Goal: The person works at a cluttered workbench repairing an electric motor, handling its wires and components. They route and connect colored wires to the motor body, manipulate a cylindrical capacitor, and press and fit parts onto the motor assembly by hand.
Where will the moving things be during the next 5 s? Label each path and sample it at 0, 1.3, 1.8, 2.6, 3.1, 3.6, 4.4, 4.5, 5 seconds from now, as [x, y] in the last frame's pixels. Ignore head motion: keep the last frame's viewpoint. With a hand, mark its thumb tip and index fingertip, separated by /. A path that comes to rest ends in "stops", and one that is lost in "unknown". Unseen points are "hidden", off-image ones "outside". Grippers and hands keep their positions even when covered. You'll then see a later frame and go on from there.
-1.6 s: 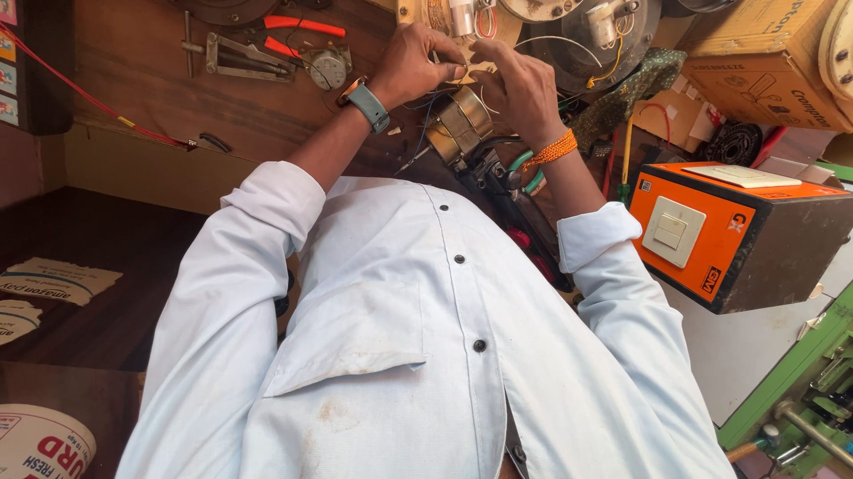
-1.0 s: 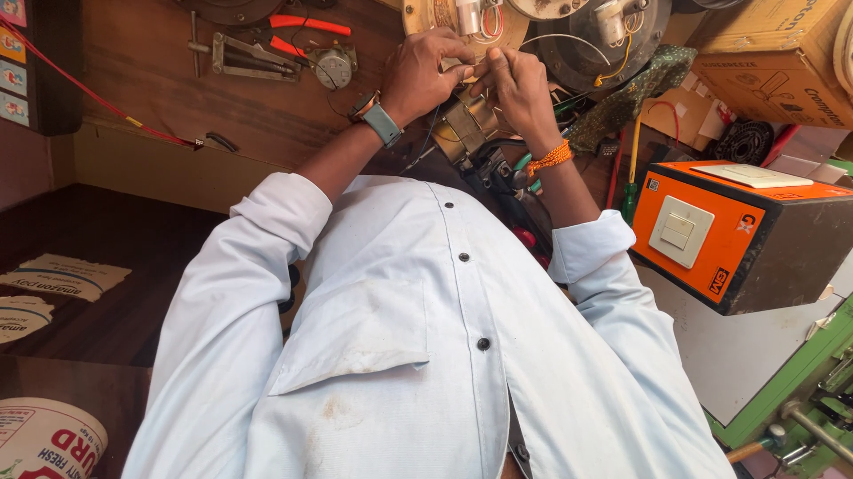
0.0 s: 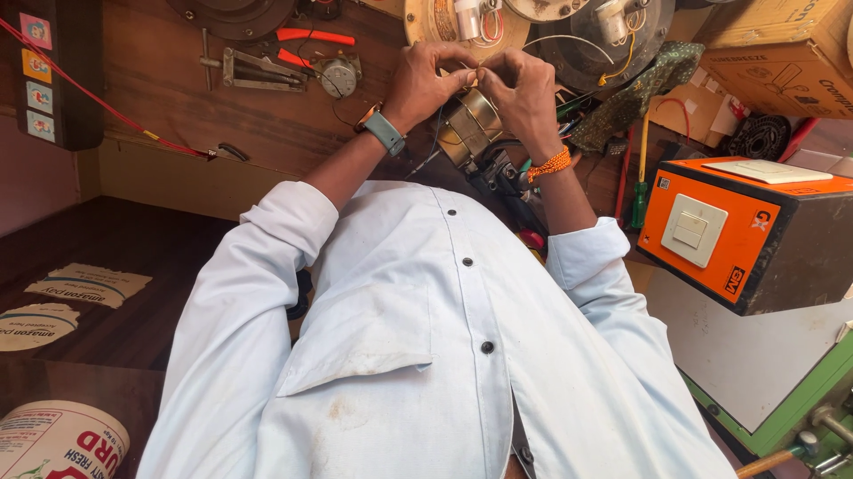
thin yellow motor wire: [477, 71] [466, 74] [465, 82] [463, 83] [465, 83] [464, 87] [460, 89] [460, 89] hidden
left hand: [476, 74]/[475, 60] [467, 75]/[451, 65] [467, 79]/[449, 71] [466, 82]/[449, 70] [467, 79]/[449, 68] [368, 60]/[362, 49] [384, 99]/[376, 101] [388, 94]/[379, 95] [422, 102]/[419, 97]
right hand: [481, 70]/[485, 70] [482, 73]/[475, 65] [469, 90]/[467, 80] [468, 91]/[470, 82] [471, 89]/[472, 82] [479, 86]/[481, 77] [599, 101]/[576, 95] [583, 120]/[560, 115] [550, 169]/[532, 166]

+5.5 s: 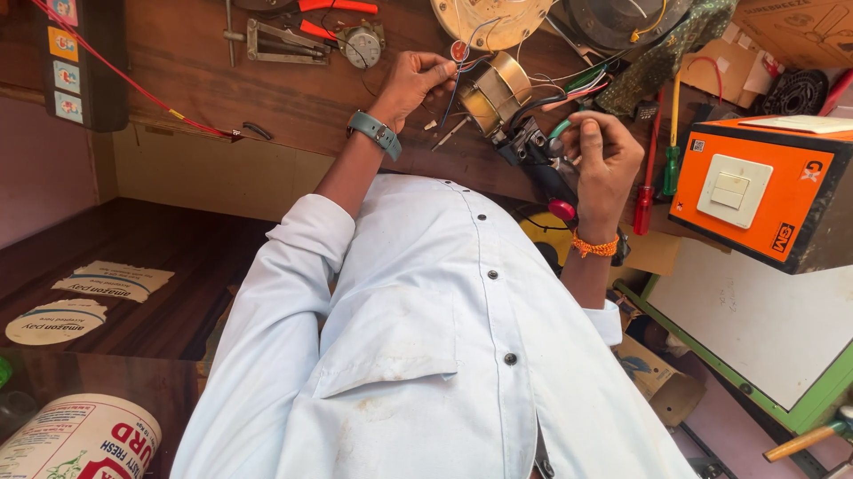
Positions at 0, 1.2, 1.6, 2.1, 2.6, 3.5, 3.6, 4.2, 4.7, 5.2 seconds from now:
small red-topped cylindrical capacitor with white leads: [458, 51] [457, 53] [456, 54] [443, 47] [439, 49] [441, 46] [433, 41] [390, 53] [460, 42] [446, 47]
thin blue motor wire: [452, 93] [451, 101] [451, 67] [450, 17] [452, 10] outside [458, 22] [420, 45] outside [434, 14]
left hand: [457, 64]/[460, 72] [467, 64]/[458, 38] [455, 57]/[450, 41] [425, 16]/[423, 16] outside outside [433, 1]/outside [376, 38]/[388, 42] [400, 61]/[410, 61] [439, 20]/[449, 3]
right hand: [584, 118]/[568, 118] [469, 62]/[478, 54] [488, 60]/[496, 53] [506, 63]/[507, 58] [508, 60]/[505, 58] [502, 68]/[502, 59] [504, 66]/[504, 60] [474, 59]/[470, 40] [477, 7]/[472, 6] [496, 1]/[490, 15]

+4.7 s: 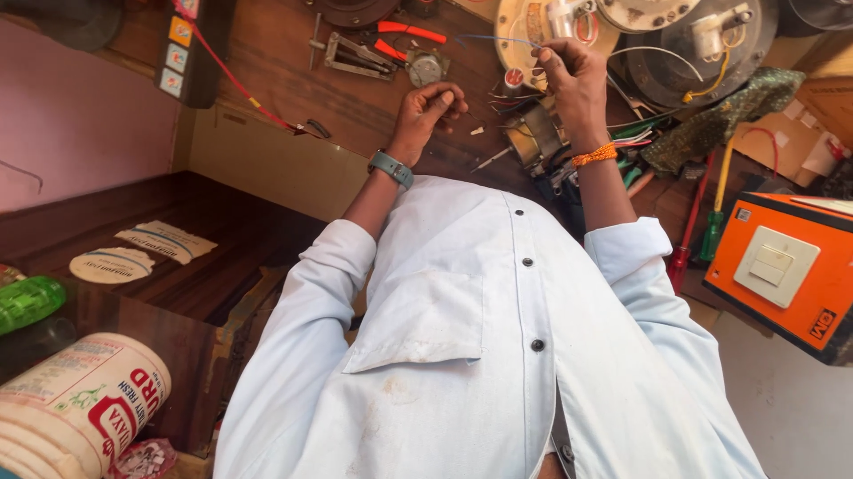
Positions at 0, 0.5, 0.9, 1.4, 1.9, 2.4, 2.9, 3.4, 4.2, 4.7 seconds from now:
small red-topped cylindrical capacitor with white leads: [513, 80] [498, 82] [478, 99] [472, 111] [461, 97] [454, 92] [478, 89] [491, 92] [510, 87] hidden
thin yellow motor wire: hidden hidden hidden [527, 93] [527, 93] hidden hidden hidden [569, 100] [564, 91]
thin blue motor wire: [496, 39] [492, 52] [489, 63] [485, 79] [485, 79] [485, 79] [478, 43] [496, 54] [514, 58] hidden
left hand: [456, 89]/[466, 91] [499, 58]/[511, 44] [464, 90]/[480, 90] [469, 90]/[481, 89] [446, 71]/[455, 80] [429, 61]/[439, 69] [469, 85]/[474, 97] [482, 87]/[493, 94] [510, 79]/[519, 81] [557, 91]/[566, 84]
right hand: [537, 51]/[533, 50] [554, 49]/[546, 60] [540, 43]/[533, 47] [616, 73]/[604, 68] [624, 120]/[609, 116] [504, 86]/[504, 62] [505, 49]/[504, 36] [525, 63]/[524, 50] [573, 108]/[579, 107] [571, 93]/[574, 87]

